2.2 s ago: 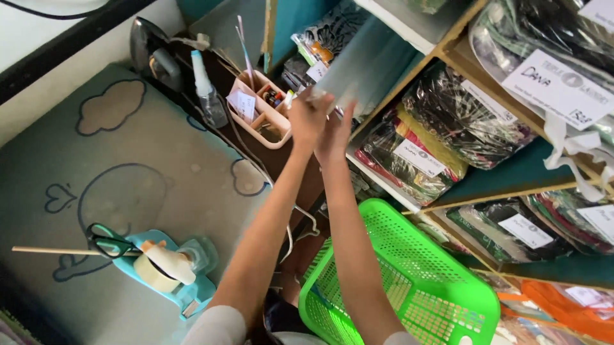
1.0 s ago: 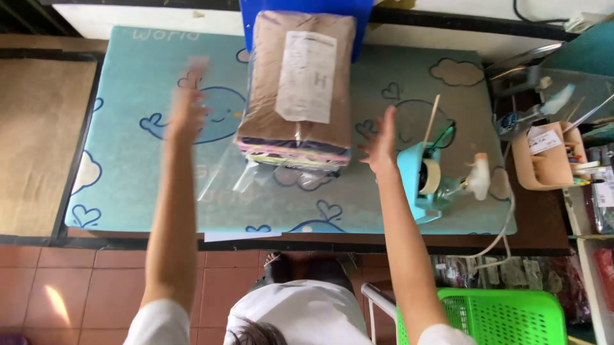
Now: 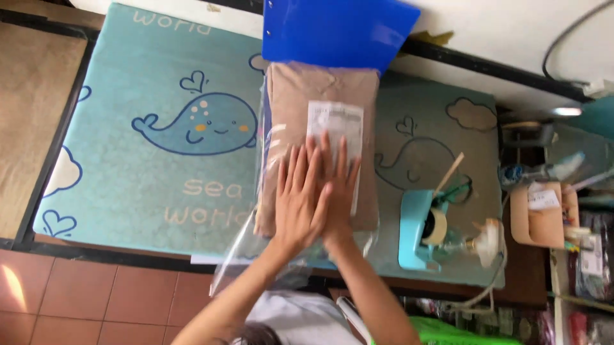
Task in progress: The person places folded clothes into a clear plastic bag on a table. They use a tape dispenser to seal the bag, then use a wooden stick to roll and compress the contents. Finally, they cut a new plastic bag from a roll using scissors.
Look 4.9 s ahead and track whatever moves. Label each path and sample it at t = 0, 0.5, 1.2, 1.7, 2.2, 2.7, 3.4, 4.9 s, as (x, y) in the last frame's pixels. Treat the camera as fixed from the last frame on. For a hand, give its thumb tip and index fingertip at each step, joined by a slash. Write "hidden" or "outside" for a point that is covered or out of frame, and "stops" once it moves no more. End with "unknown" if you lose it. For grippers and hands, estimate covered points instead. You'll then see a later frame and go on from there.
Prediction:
clear plastic bag of folded clothes: (319, 153) (315, 153) (317, 159) (324, 171) (325, 169) (321, 165) (323, 159) (325, 161)
left hand: (335, 187)/(320, 149) (323, 202)/(311, 167) (274, 269)/(289, 254) (312, 304)/(324, 298) (319, 311)/(325, 302) (309, 228)/(298, 204) (309, 213)/(306, 205) (327, 242)/(325, 245)
right hand: (306, 171)/(308, 139) (293, 178)/(298, 151) (317, 271)/(315, 254) (315, 252)/(327, 215) (351, 224)/(346, 220) (365, 226)/(367, 200) (361, 211)/(361, 198) (359, 227)/(346, 241)

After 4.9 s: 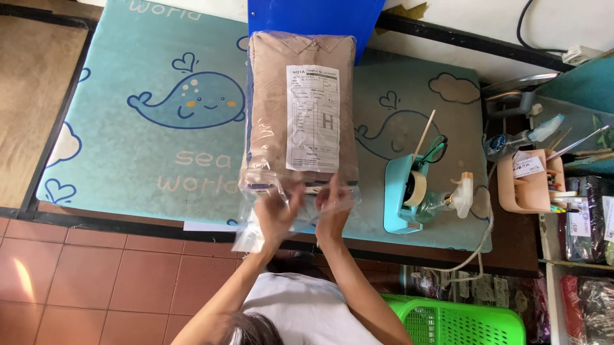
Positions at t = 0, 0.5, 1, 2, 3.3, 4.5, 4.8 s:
clear plastic bag of folded clothes: (301, 117) (301, 116) (301, 116) (308, 142) (321, 89) (363, 138) (368, 139)
left hand: (304, 189)/(303, 194) (312, 138)/(315, 115) (314, 134)/(304, 102) (220, 199)/(218, 203) (223, 67)/(253, 65) (274, 119)/(304, 106) (269, 121)/(294, 106)
right hand: (335, 176)/(323, 191) (359, 162)/(352, 156) (315, 136)/(323, 108) (390, 205)/(382, 200) (436, 125)/(402, 104) (515, 237)/(523, 157) (357, 225)/(364, 182)

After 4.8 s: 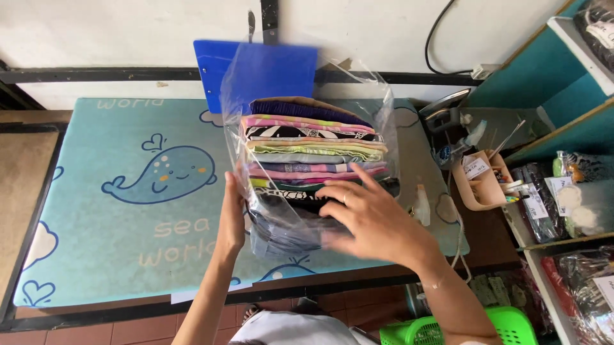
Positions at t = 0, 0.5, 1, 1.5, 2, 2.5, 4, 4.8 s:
clear plastic bag of folded clothes: (315, 172) (303, 160) (301, 153) (319, 173) (325, 181) (324, 182) (329, 181) (320, 192)
left hand: (228, 176)/(251, 159) (330, 220)/(325, 202) (344, 219)/(334, 163) (357, 211)/(331, 160) (324, 183)/(321, 158) (357, 217)/(332, 166) (360, 258)/(346, 236) (330, 266)/(329, 191)
right hand: (323, 248)/(320, 208) (332, 154)/(339, 141) (300, 73)/(305, 72) (337, 160)/(320, 146) (344, 165)/(324, 146) (341, 168)/(321, 156) (333, 195)/(325, 178) (360, 210)/(374, 179)

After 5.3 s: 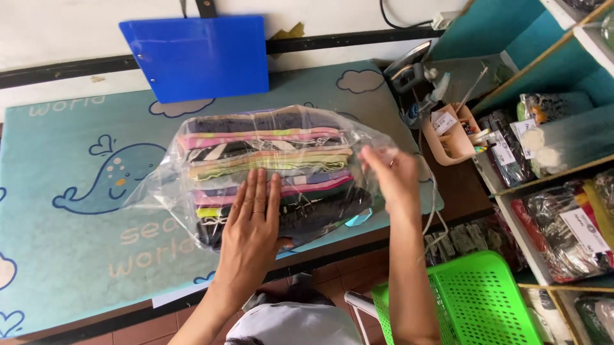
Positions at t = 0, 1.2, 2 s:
left hand: (288, 241)/(278, 177) (297, 227)/(270, 197) (297, 227)/(269, 215)
right hand: (366, 150)/(365, 156) (368, 204)/(379, 206) (363, 219)/(369, 230)

